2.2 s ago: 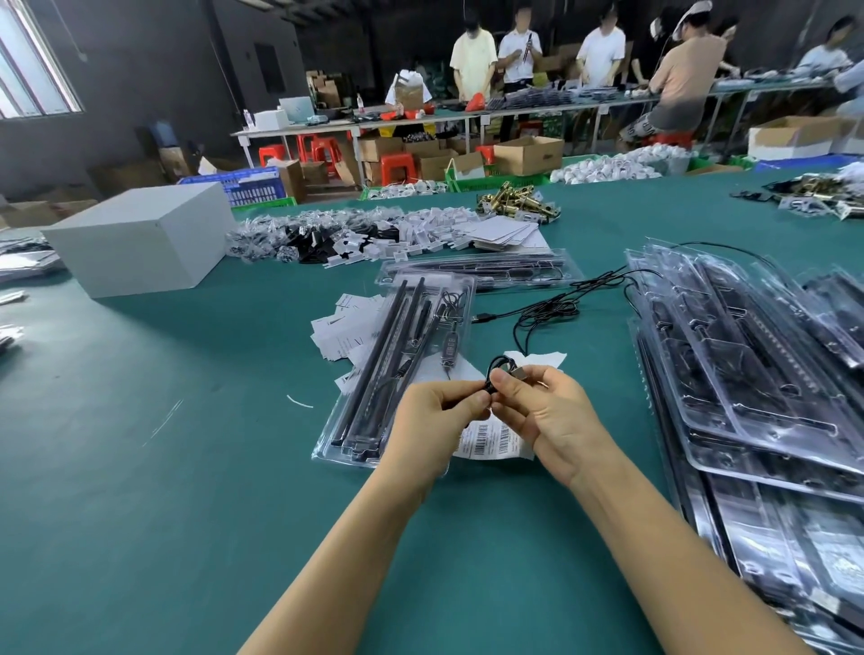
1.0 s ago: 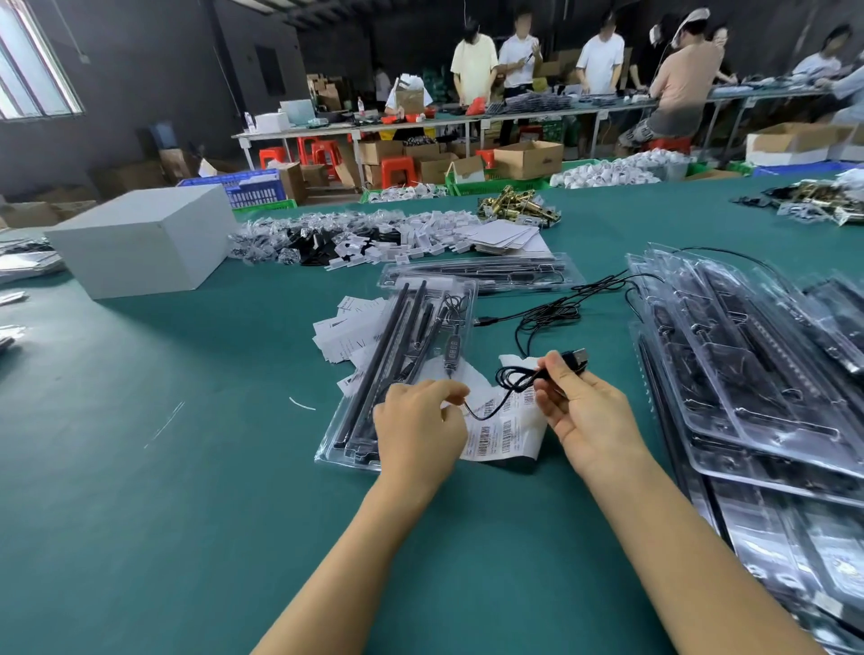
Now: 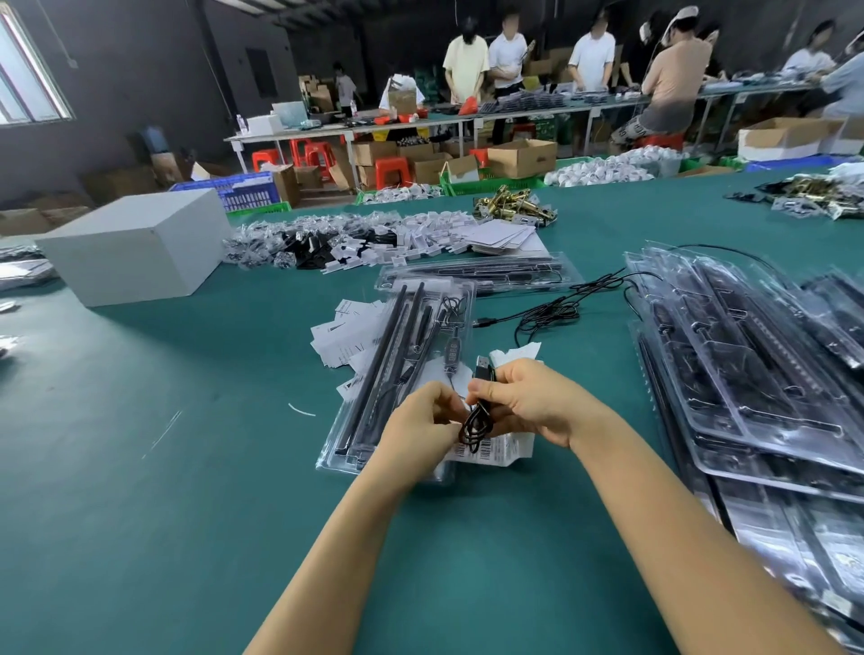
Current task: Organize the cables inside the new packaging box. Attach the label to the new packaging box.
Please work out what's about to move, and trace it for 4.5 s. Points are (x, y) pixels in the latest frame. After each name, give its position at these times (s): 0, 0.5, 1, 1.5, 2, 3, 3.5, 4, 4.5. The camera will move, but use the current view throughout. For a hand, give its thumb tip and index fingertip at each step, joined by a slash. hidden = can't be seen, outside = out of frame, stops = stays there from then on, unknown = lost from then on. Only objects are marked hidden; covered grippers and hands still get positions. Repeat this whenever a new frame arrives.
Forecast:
coiled black USB cable: (478, 416) (479, 429) (484, 425) (478, 425) (479, 427) (441, 432) (434, 441) (441, 439) (432, 432)
left hand: (453, 431)/(462, 417) (457, 424)/(455, 416) (471, 406)/(460, 410) (469, 480)/(413, 455) (440, 447)/(438, 457) (398, 437)/(384, 447) (403, 438)/(386, 451) (416, 440)/(402, 454) (448, 456)/(432, 433)
right hand: (465, 385)/(470, 402) (465, 401)/(483, 417) (462, 394)/(472, 415) (469, 396)/(474, 416) (467, 399)/(479, 415) (441, 398)/(467, 391) (439, 398)/(453, 418) (452, 431)/(458, 426) (430, 436)/(442, 404)

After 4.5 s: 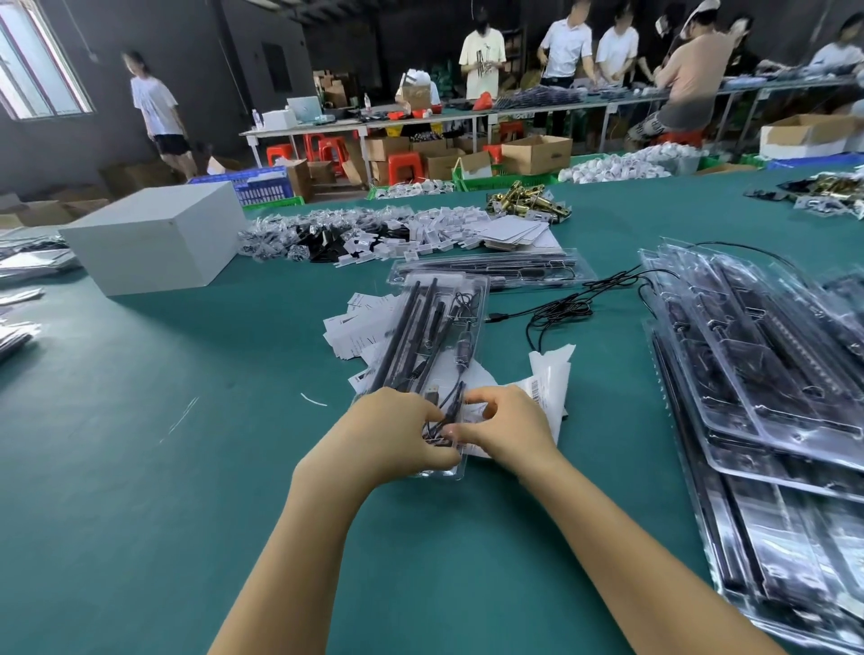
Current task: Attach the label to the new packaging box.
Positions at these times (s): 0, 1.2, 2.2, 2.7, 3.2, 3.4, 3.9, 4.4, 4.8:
coiled black USB cable: (443, 424) hidden hidden hidden (506, 396) stops
clear plastic blister box with black rods: (427, 363) (493, 345) (495, 346) (495, 350) (495, 351) (493, 353) (493, 358) (496, 356) (507, 355)
small white printed card: hidden hidden (380, 340) (483, 300) (555, 387) (550, 389) (552, 387) (561, 387) (559, 383)
left hand: (458, 447)/(443, 425) (488, 448)/(485, 442) (503, 491)/(491, 476) (535, 460)/(516, 442) (512, 479)/(496, 453) (498, 478)/(485, 461) (523, 447)/(513, 425) (513, 440)/(514, 439) (480, 434)/(504, 429)
right hand: (441, 428)/(453, 397) (398, 360)/(388, 348) (397, 331)/(391, 326) (486, 273)/(478, 292) (565, 383)/(566, 386) (562, 386)/(560, 382) (561, 388)/(559, 382) (568, 394)/(579, 391) (575, 384)/(582, 372)

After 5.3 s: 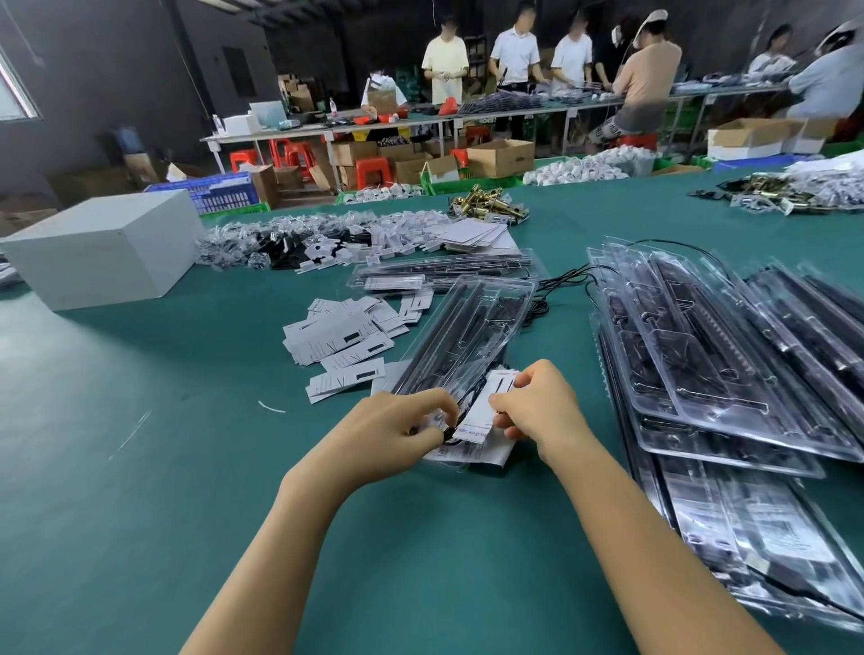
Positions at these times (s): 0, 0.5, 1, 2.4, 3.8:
left hand: (433, 428)/(452, 426) (434, 424)/(451, 424) (453, 426)/(450, 420) (442, 438)/(437, 449) (417, 467)/(437, 427)
right hand: (506, 402)/(518, 387) (492, 404)/(497, 368) (505, 413)/(473, 376) (500, 409)/(496, 393) (499, 404)/(503, 395)

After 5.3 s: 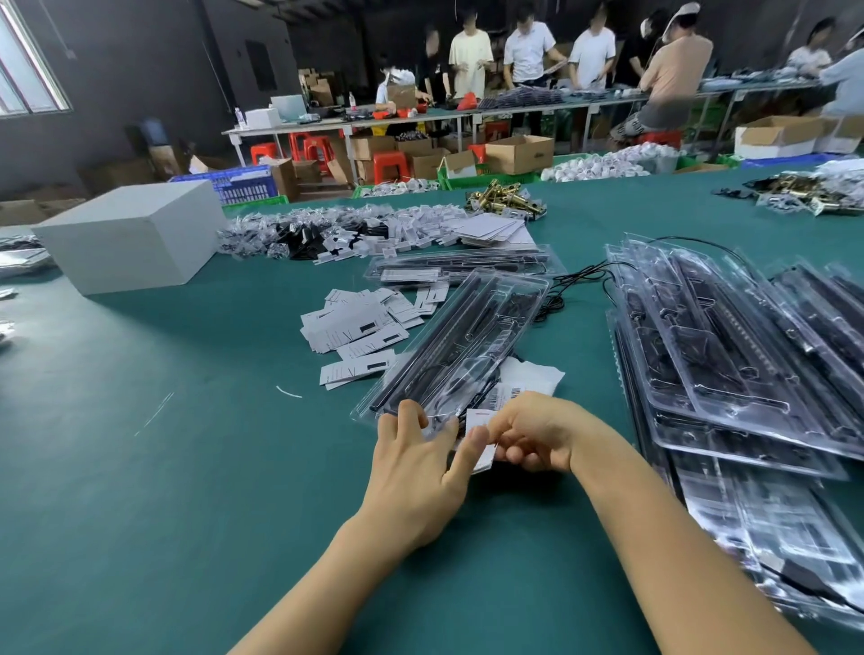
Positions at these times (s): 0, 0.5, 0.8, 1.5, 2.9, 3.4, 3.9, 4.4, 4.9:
small white printed card: (481, 438) (475, 404) (471, 402) (466, 400) (456, 389) (455, 386) (466, 384) (469, 389) (474, 387)
left hand: (475, 432)/(462, 444) (486, 440)/(452, 466) (489, 450)/(454, 450) (495, 447)/(454, 441) (477, 436)/(455, 453) (469, 430)/(447, 459) (437, 409)/(430, 428) (445, 419)/(436, 442) (441, 416)/(420, 452)
right hand: (487, 437)/(487, 439) (483, 392)/(491, 405) (479, 383)/(502, 383) (476, 392)/(474, 411) (438, 418)/(459, 387) (446, 414)/(456, 384) (450, 416)/(469, 386) (484, 418)/(498, 386) (469, 400)/(489, 423)

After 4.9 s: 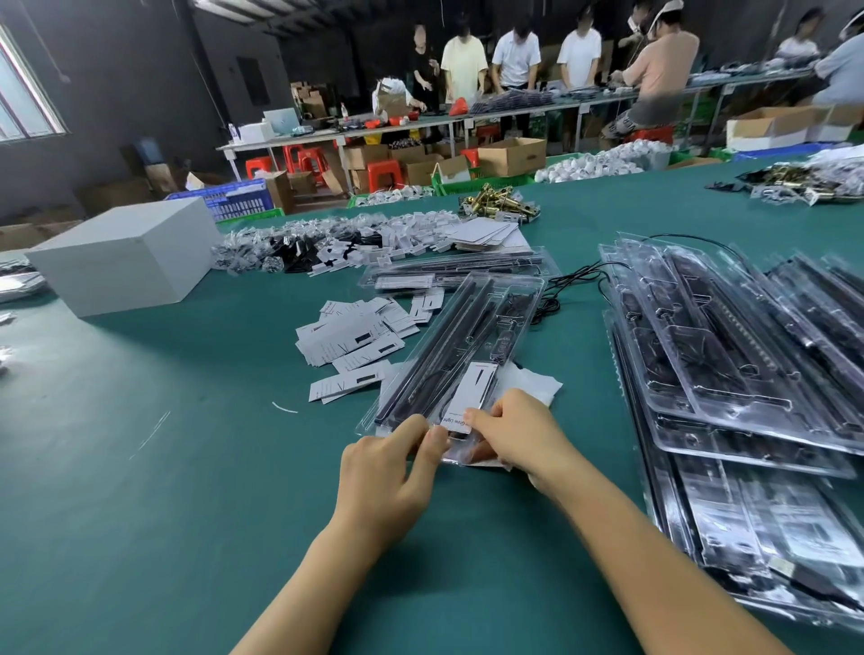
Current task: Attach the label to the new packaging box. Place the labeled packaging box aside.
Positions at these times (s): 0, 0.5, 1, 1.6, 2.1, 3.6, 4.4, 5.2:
coiled black USB cable: hidden hidden hidden hidden hidden hidden (628, 310) (533, 377)
clear plastic blister box with black rods: (463, 359) (459, 338) (401, 303) (409, 312) (432, 284) (407, 346) (477, 248) (418, 384)
small white printed card: (470, 397) (483, 375) (453, 363) (458, 369) (461, 363) (450, 378) hidden hidden
left hand: (436, 429)/(416, 466) (411, 402)/(408, 424) (440, 424)/(440, 417) (440, 425)/(451, 425) (432, 419)/(432, 419) (416, 389)/(426, 407) (473, 443)/(463, 403) (450, 428)/(413, 432)
right hand: (467, 410)/(487, 432) (482, 403)/(511, 394) (454, 397)/(477, 388) (452, 402)/(477, 397) (452, 394)/(479, 394) (457, 410)/(452, 341) (618, 285)/(585, 300) (517, 359)/(519, 380)

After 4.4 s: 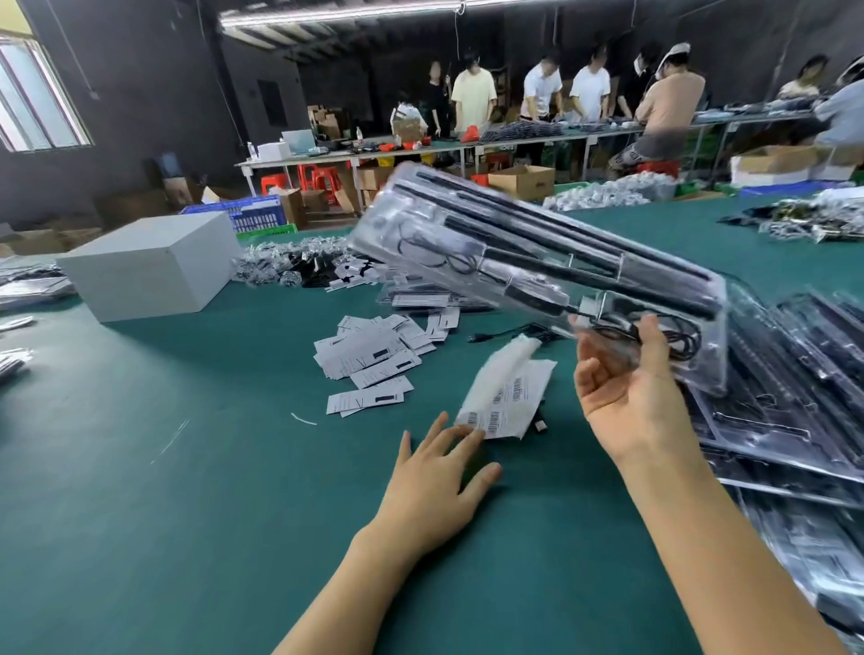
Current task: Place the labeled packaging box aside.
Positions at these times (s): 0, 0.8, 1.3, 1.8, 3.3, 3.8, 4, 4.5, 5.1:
coiled black USB cable: (648, 336) (551, 398) (553, 386) hidden hidden hidden hidden hidden hidden
clear plastic blister box with black rods: (543, 274) (466, 397) (455, 394) stops
white barcode label sheet: (505, 397) (505, 397) (499, 454) (509, 452) (417, 376) (505, 365) (497, 385) (506, 455) (487, 457)
left hand: (492, 461)/(481, 421) (470, 444)/(434, 447) (466, 446)/(465, 415) (460, 431)/(458, 446) (372, 395)/(381, 372) (427, 413)/(429, 429) (413, 393)/(374, 372) (477, 438)/(485, 424) (453, 414)/(457, 407)
right hand: (640, 311)/(607, 325) (536, 380)/(537, 400) (531, 408)/(526, 409) (526, 377)/(517, 392) (469, 401)/(519, 373) (511, 393)/(520, 370) (524, 386)/(530, 363) (513, 367)/(521, 352) (546, 358)/(566, 334)

